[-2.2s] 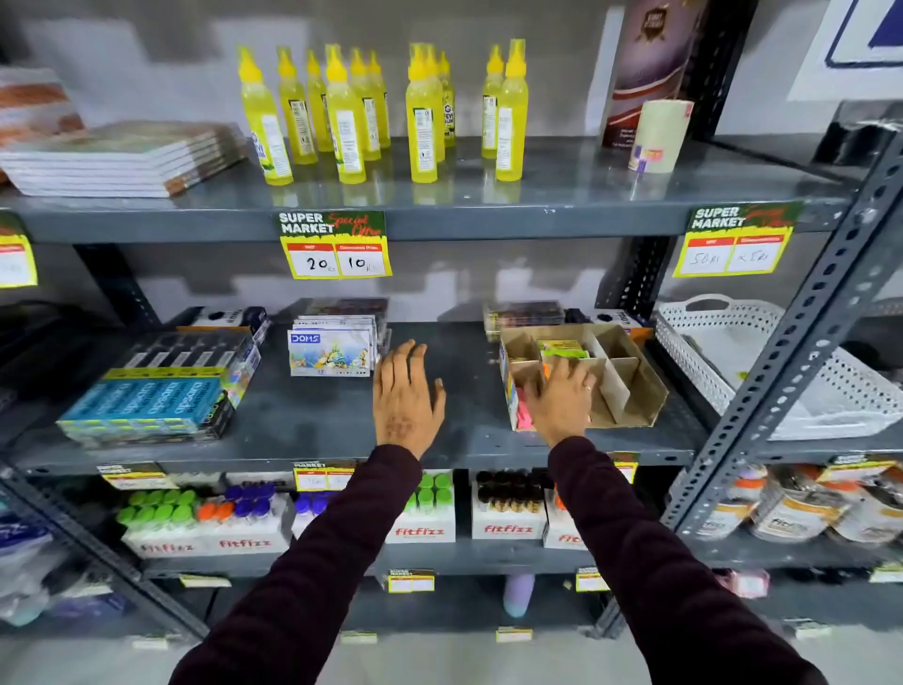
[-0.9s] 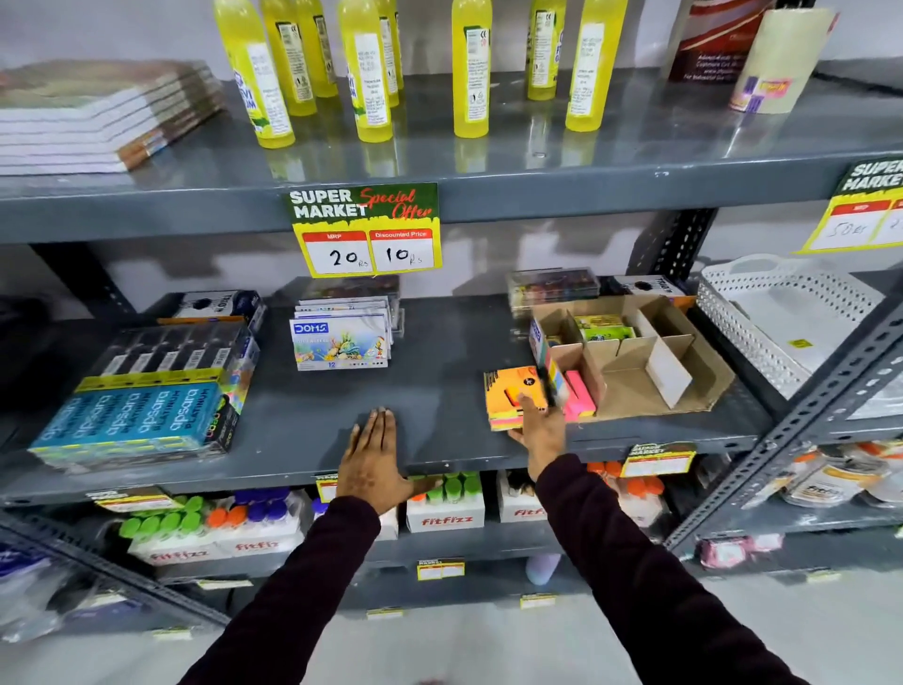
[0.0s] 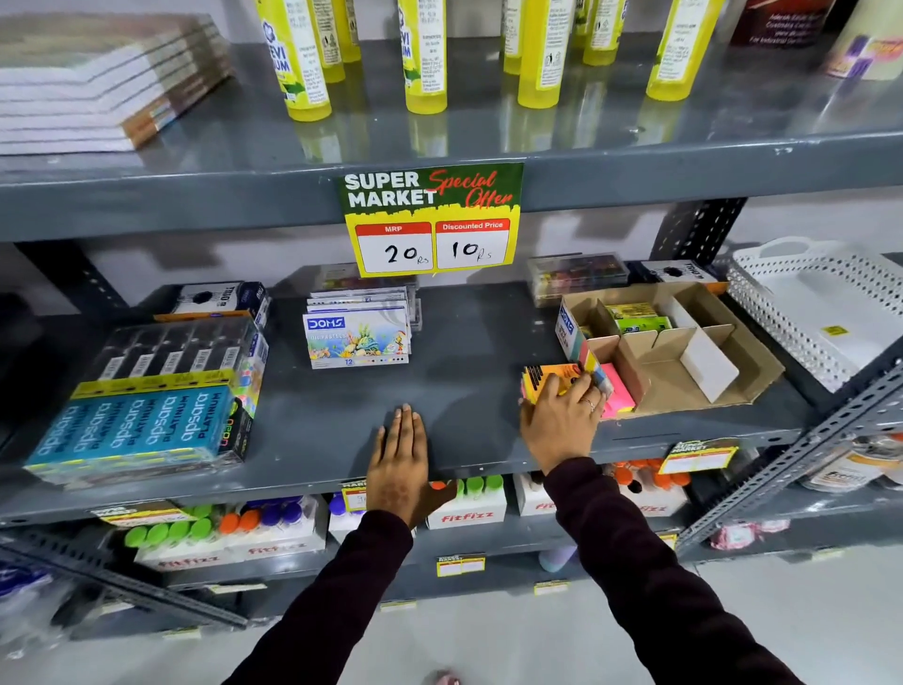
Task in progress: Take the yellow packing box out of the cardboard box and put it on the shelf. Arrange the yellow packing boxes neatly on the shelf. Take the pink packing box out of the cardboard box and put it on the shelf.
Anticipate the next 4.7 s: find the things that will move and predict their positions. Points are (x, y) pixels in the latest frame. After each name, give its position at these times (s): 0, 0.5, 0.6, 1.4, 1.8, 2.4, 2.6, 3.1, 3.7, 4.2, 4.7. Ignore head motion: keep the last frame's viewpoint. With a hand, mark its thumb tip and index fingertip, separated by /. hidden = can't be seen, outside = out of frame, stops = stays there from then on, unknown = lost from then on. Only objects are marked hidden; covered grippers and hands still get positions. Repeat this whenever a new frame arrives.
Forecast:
orange packing box: (550, 381) (497, 369) (480, 365) (487, 364) (487, 364) (487, 364) (487, 364) (487, 364) (487, 364) hidden hidden
yellow packing box: hidden (563, 397) (563, 397) (545, 387) (468, 425) (464, 419) stops
pink packing box: hidden hidden hidden hidden (551, 402) (538, 394) (536, 392) (519, 344) (526, 350) stops
orange packing box: hidden hidden hidden hidden hidden hidden hidden (534, 419) (541, 398) (470, 356) (479, 361)
left hand: (458, 482)/(410, 434) (460, 490)/(410, 434) (459, 491)/(409, 432) (459, 491)/(410, 430) (455, 488)/(410, 430) (455, 498)/(410, 430) (456, 498)/(410, 430) (454, 496)/(410, 430) (443, 498)/(409, 424) stops
right hand: (526, 408)/(559, 393) (478, 408)/(510, 390) (461, 403)/(490, 380) (524, 406)/(552, 364) (457, 473)/(476, 446) (514, 405)/(545, 373) (517, 413)/(545, 379) (507, 357)/(520, 347) (523, 421)/(560, 388) (455, 378)/(487, 349) (518, 414)/(556, 392)

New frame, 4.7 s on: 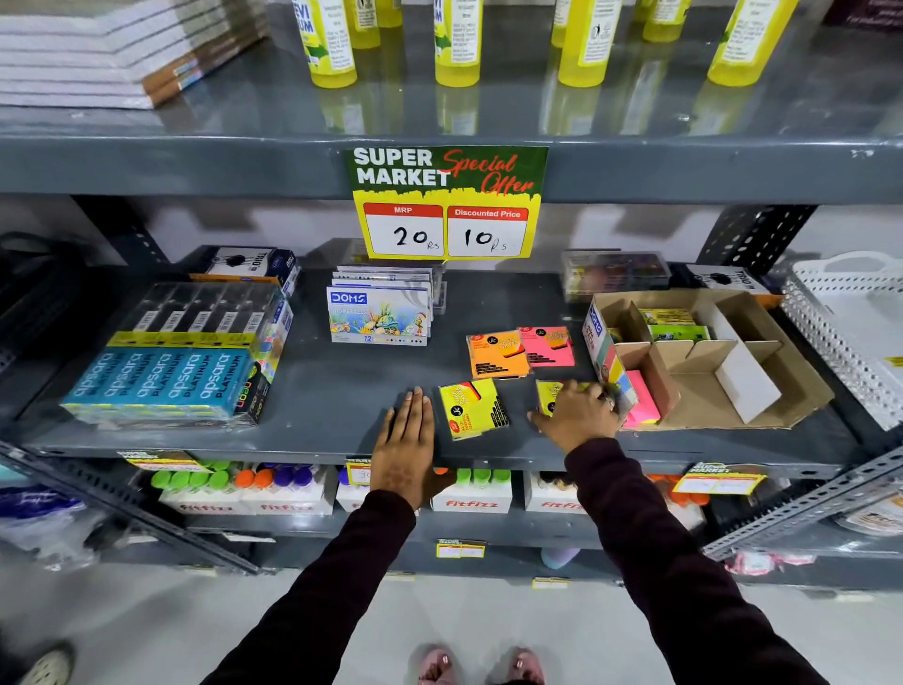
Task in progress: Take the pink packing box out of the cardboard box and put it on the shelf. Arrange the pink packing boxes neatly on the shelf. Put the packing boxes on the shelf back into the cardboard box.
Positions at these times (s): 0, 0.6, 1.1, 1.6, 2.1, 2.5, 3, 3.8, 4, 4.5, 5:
yellow packing box: (559, 398) (463, 393) (469, 401) (469, 401) (467, 402) (470, 405) (614, 346) (686, 392) (687, 393) (692, 405) (692, 405)
pink packing box: hidden (567, 408) (559, 401) (550, 327) (553, 344) stops
right hand: (531, 412)/(574, 394) (444, 416)/(479, 383) (528, 420)/(573, 395) (530, 346)/(568, 323) (451, 397)/(500, 374) (454, 435)/(504, 387) (592, 374)/(664, 340) (674, 408)/(688, 392) (674, 410)/(693, 394) (521, 355)/(535, 345) (468, 381)/(511, 349)

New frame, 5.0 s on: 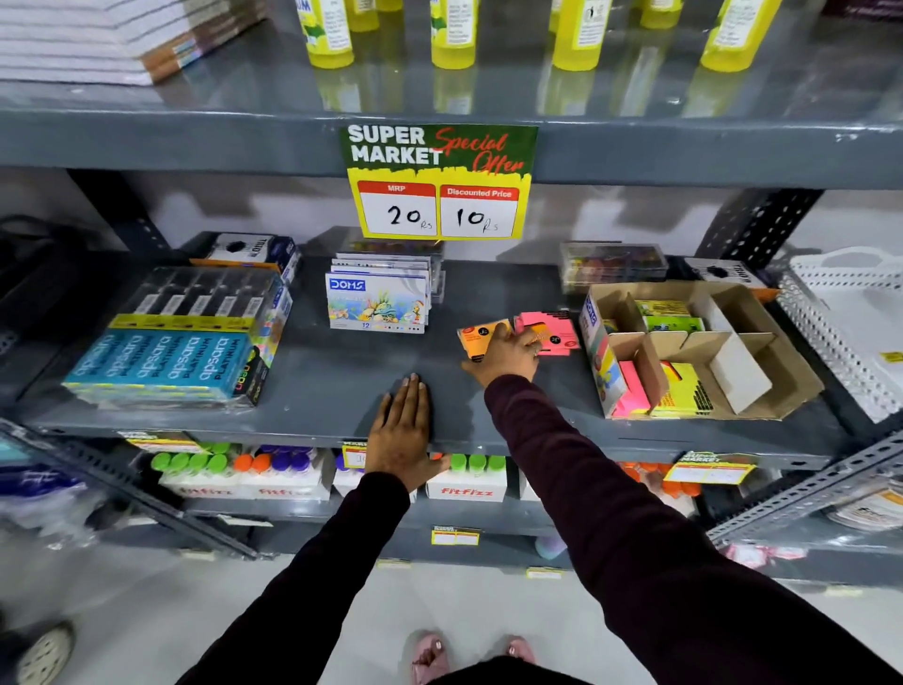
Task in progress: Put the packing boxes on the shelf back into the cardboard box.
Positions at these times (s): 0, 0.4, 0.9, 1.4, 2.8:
orange packing box: (483, 339) (498, 372) (706, 353) (681, 370) (686, 381)
right hand: (464, 368)/(507, 337) (484, 395)/(542, 339) (662, 369)/(721, 377) (682, 387)/(708, 381) (521, 358)/(567, 329)

